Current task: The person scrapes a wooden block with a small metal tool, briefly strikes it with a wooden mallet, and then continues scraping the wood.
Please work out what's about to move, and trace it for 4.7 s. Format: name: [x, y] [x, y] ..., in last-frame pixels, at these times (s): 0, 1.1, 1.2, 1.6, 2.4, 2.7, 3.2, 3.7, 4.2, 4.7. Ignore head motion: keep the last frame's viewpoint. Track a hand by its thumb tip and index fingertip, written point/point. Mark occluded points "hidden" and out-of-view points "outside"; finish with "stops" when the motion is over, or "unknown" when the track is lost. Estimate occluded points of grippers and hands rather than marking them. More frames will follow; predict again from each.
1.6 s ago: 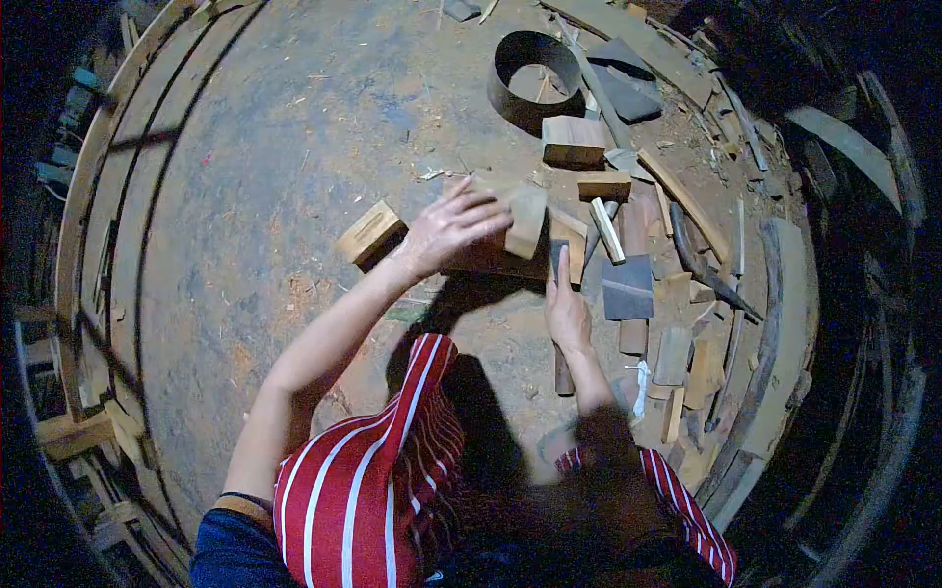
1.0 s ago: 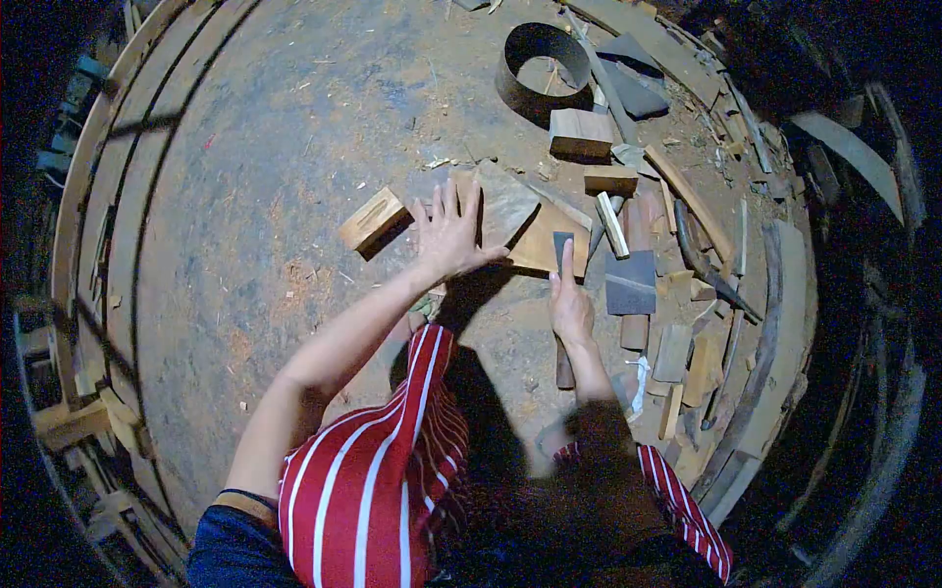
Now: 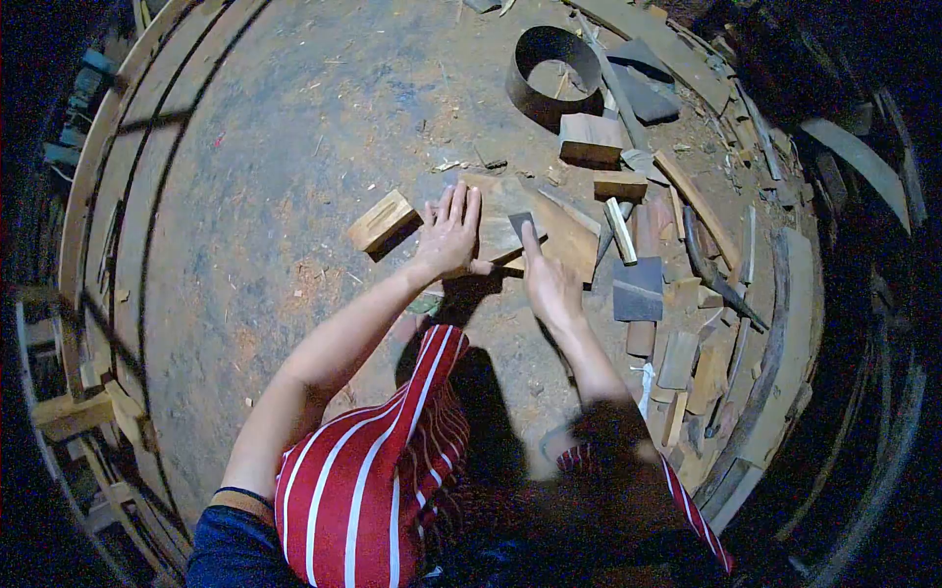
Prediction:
flat wooden block: [496, 220] [501, 213] [501, 212] [497, 215] [499, 214] [499, 213] [499, 213] [496, 226] [493, 239] [493, 239]
long gray-tipped scraping tool: [527, 237] [526, 240] [525, 241] [525, 199] [523, 223] [521, 245] [525, 237] [533, 251] [531, 221] [529, 234]
left hand: [486, 270]/[472, 190] [502, 263]/[478, 190] stops
right hand: [529, 253]/[531, 224] [523, 261]/[526, 228] [523, 264]/[526, 230] [525, 223]/[526, 190] [524, 254]/[523, 215] [526, 269]/[524, 230] [523, 261]/[526, 226] [530, 271]/[531, 239] [535, 244]/[530, 208] [534, 253]/[530, 221]

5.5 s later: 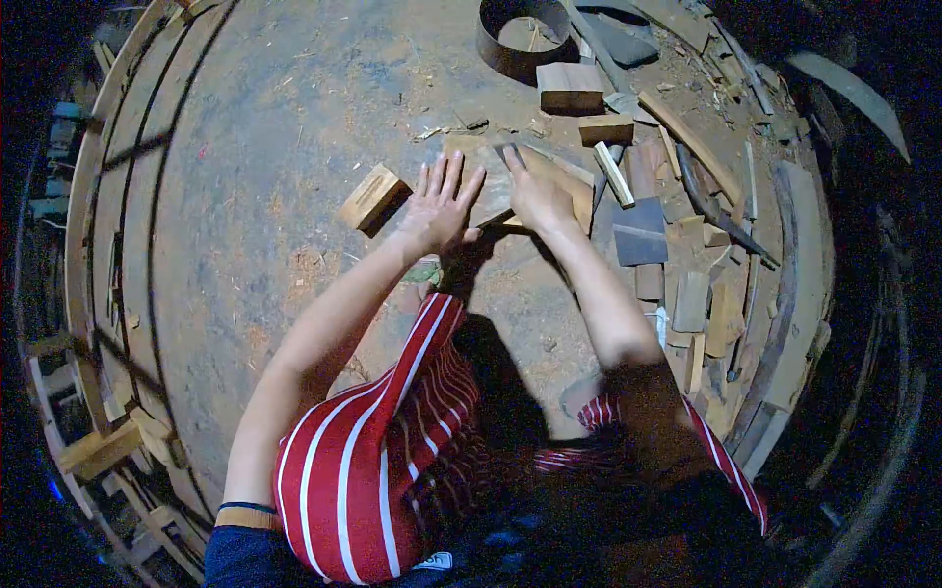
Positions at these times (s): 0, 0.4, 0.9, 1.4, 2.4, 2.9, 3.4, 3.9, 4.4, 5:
long gray-tipped scraping tool: [514, 163] [510, 156] [511, 154] [514, 161] [511, 167] [507, 169] [511, 187] [507, 192] [503, 190] [494, 171]
right hand: [521, 183]/[511, 151] [518, 173]/[509, 141] [520, 175]/[510, 142] [525, 180]/[513, 148] [523, 190]/[509, 156] [516, 191]/[504, 161] [521, 207]/[506, 172] [519, 215]/[504, 180] [511, 211]/[498, 173] [503, 193]/[489, 157]

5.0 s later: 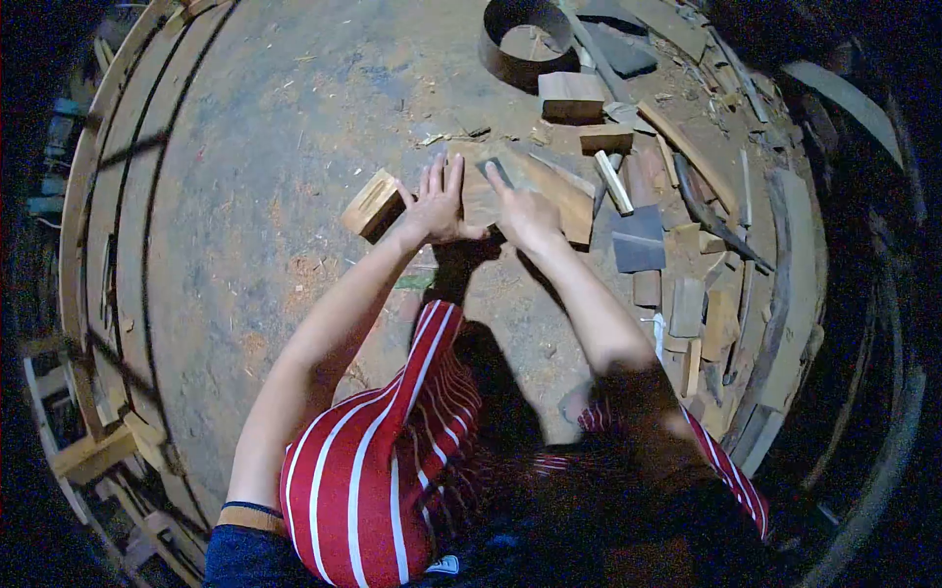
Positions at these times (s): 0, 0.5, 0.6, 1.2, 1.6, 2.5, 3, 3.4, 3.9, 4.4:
long gray-tipped scraping tool: [497, 179] [507, 168] [505, 164] [524, 191] [518, 169] [521, 169] [521, 168] [519, 166] [515, 168] [511, 174]
right hand: [506, 201]/[493, 165] [514, 193]/[502, 158] [516, 184]/[503, 151] [534, 213]/[520, 177] [528, 186]/[516, 157] [529, 187]/[517, 159] [531, 183]/[519, 154] [529, 183]/[515, 154] [526, 191]/[512, 159] [521, 196]/[506, 162]

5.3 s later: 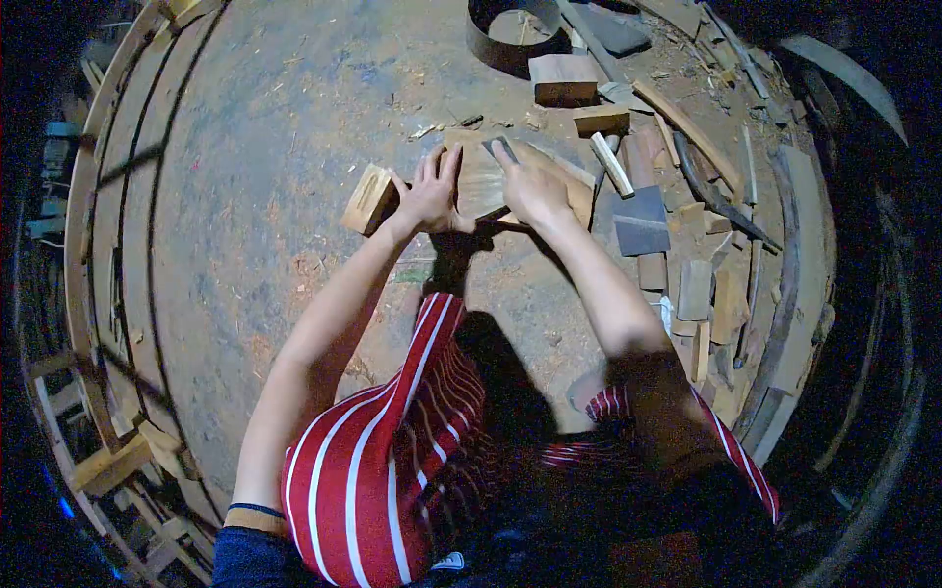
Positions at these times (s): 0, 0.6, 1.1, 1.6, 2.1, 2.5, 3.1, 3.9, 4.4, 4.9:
long gray-tipped scraping tool: [503, 157] [519, 162] [535, 195] [524, 181] [511, 205] [506, 212] [499, 210] [496, 209] [490, 207] [504, 198]
right hand: [518, 181]/[499, 152] [530, 177]/[514, 148] [538, 214]/[532, 183] [529, 200]/[519, 167] [519, 227]/[506, 190] [516, 240]/[503, 200] [504, 239]/[497, 199] [497, 229]/[489, 197] [495, 230]/[481, 195] [509, 219]/[497, 185]

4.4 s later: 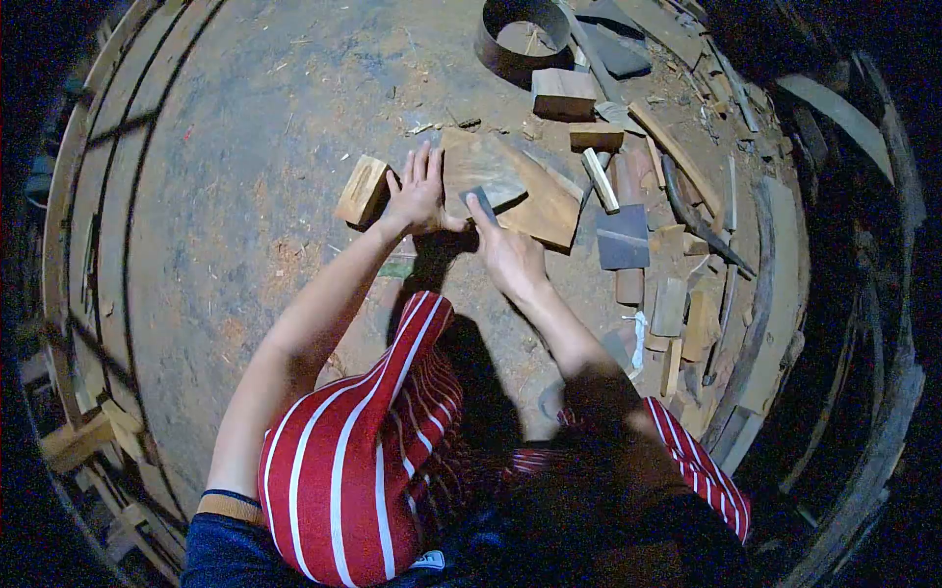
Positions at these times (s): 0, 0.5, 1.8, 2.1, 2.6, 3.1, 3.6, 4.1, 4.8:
long gray-tipped scraping tool: [481, 209] [496, 201] [512, 184] [505, 160] [501, 156] [496, 162] [492, 162] [488, 155] [490, 206]
right hand: [484, 232]/[474, 196] [499, 222]/[490, 188] [515, 203]/[507, 174] [507, 173]/[501, 147] [501, 169]/[493, 145] [497, 182]/[489, 155] [498, 183]/[484, 150] [492, 174]/[479, 142] [499, 226]/[484, 191]

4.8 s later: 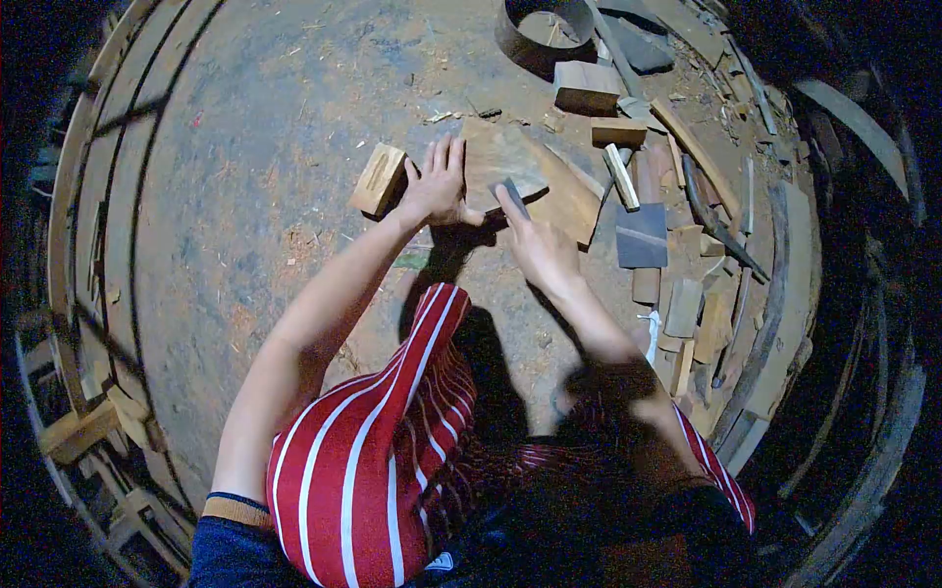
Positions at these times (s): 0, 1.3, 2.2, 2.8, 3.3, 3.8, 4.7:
long gray-tipped scraping tool: [511, 200] [522, 150] [531, 161] [523, 151] [518, 156] [513, 168] [510, 157]
right hand: [520, 221]/[505, 184] [524, 163]/[516, 135] [530, 176]/[525, 149] [526, 167]/[515, 138] [524, 177]/[513, 144] [517, 189]/[507, 153] [514, 182]/[502, 147]

